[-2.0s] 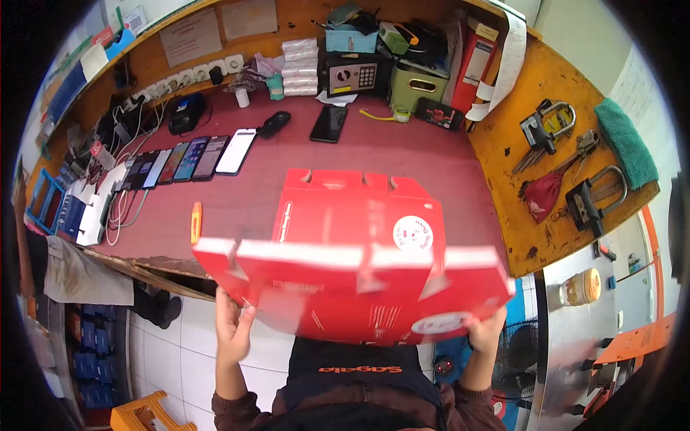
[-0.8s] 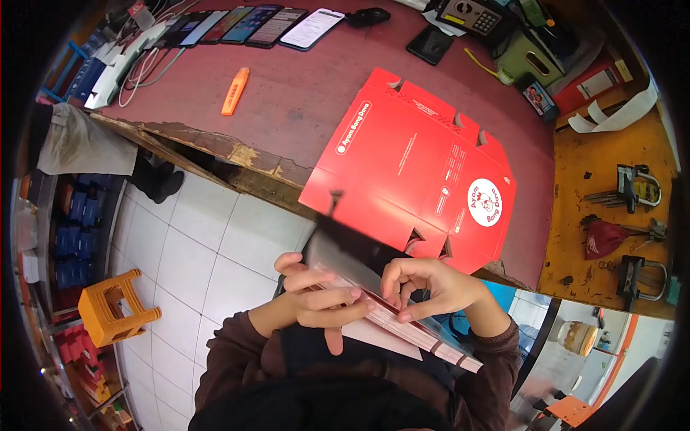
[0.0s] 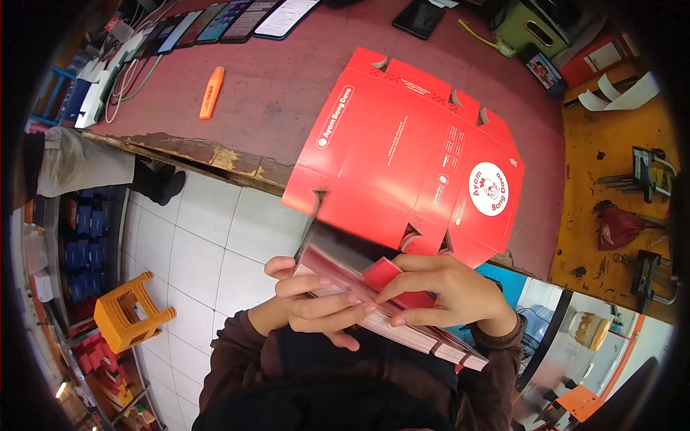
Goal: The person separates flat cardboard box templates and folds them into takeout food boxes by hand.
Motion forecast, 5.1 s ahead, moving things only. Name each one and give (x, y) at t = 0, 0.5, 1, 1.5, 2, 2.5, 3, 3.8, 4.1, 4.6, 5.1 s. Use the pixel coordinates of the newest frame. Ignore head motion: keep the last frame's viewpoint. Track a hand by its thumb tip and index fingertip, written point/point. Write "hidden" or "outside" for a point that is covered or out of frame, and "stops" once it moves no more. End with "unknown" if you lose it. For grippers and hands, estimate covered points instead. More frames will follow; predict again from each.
right hand: (396, 324)/(385, 300) (395, 321)/(389, 302) (409, 283)/(397, 268) (395, 318)/(391, 303) (393, 315)/(390, 304) (408, 287)/(395, 274) (391, 314)/(389, 303) (394, 313)/(388, 300) (390, 315)/(388, 300) (394, 290)/(391, 275) (389, 314)/(389, 302)

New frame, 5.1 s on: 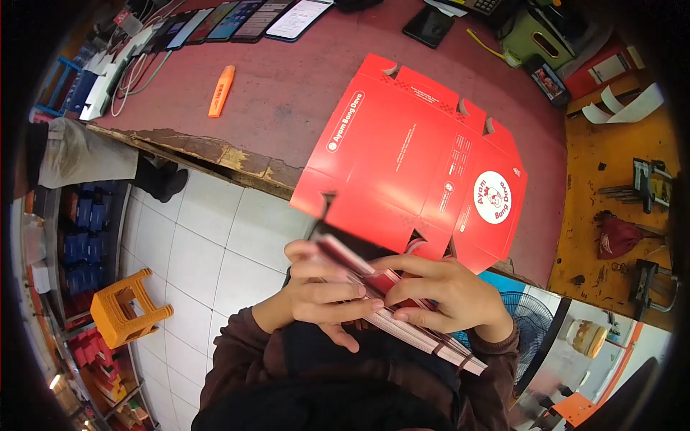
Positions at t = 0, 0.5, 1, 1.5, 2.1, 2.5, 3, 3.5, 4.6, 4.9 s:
right hand: (396, 317)/(396, 306) (405, 312)/(398, 305) (398, 316)/(400, 307) (409, 307)/(406, 298) (398, 316)/(401, 307) (402, 305)/(400, 298) (398, 320)/(396, 306) (409, 305)/(400, 298) (398, 322)/(400, 311) (399, 319)/(398, 311)

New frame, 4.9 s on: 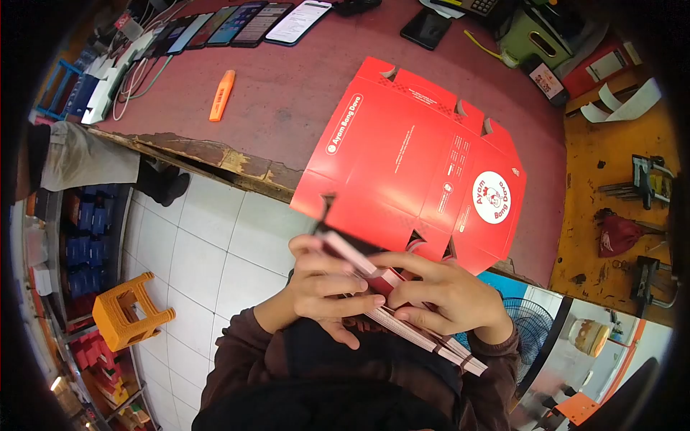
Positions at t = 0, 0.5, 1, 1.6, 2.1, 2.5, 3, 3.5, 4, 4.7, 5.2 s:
right hand: (399, 319)/(397, 311) (399, 316)/(395, 307) (401, 318)/(401, 307) (408, 304)/(404, 293) (396, 318)/(397, 305) (405, 304)/(402, 296) (396, 316)/(397, 307) (404, 297)/(401, 287) (395, 318)/(396, 306) (397, 319)/(401, 308) (399, 315)/(402, 308)

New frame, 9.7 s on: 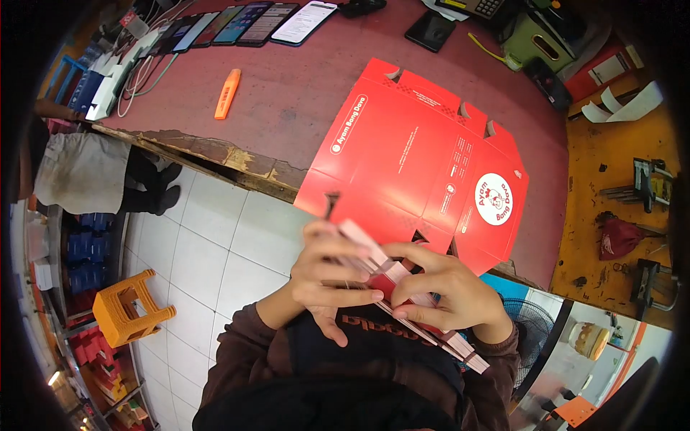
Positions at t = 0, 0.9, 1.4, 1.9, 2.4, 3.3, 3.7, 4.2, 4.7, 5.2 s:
thick stack of red box templates: (399, 289) (397, 288) (396, 290) (397, 298) (423, 331) (601, 365) (628, 352) hidden outside hidden
flat red box template: hidden hidden hidden hidden hidden (503, 236) (461, 144) (425, 165) stops
right hand: (398, 316)/(405, 307) (400, 314)/(405, 307) (399, 313)/(395, 302) (399, 317)/(402, 304) (428, 293)/(415, 239) (600, 405)/(624, 384) unknown

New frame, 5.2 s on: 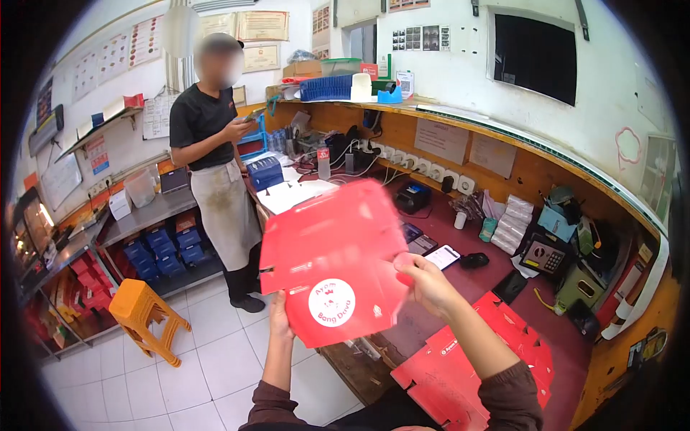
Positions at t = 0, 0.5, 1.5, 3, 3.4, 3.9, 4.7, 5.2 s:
thick stack of red box templates: (334, 259) (311, 230) (443, 108) (466, 123) stops
flat red box template: (491, 356) (491, 356) (491, 356) (477, 369) (466, 391) (465, 382) stops
flat red box template: (469, 377) (469, 377) (469, 377) (474, 385) (505, 373) (489, 366) (482, 373) (476, 381)
left hand: (279, 290)/(290, 279) (258, 243)/(269, 232) (438, 90)/(445, 99) (467, 324)/(464, 306) (459, 317)/(462, 308) (461, 323)/(462, 310) (473, 314)/(473, 317) (468, 328)/(466, 327)
right hand: (396, 264)/(391, 257) outside/(234, 430) (522, 415)/(530, 399) (524, 415)/(548, 404) (552, 411)/(558, 405) (530, 400)/(551, 395) (522, 408)/(540, 405) (522, 410)/(540, 406)

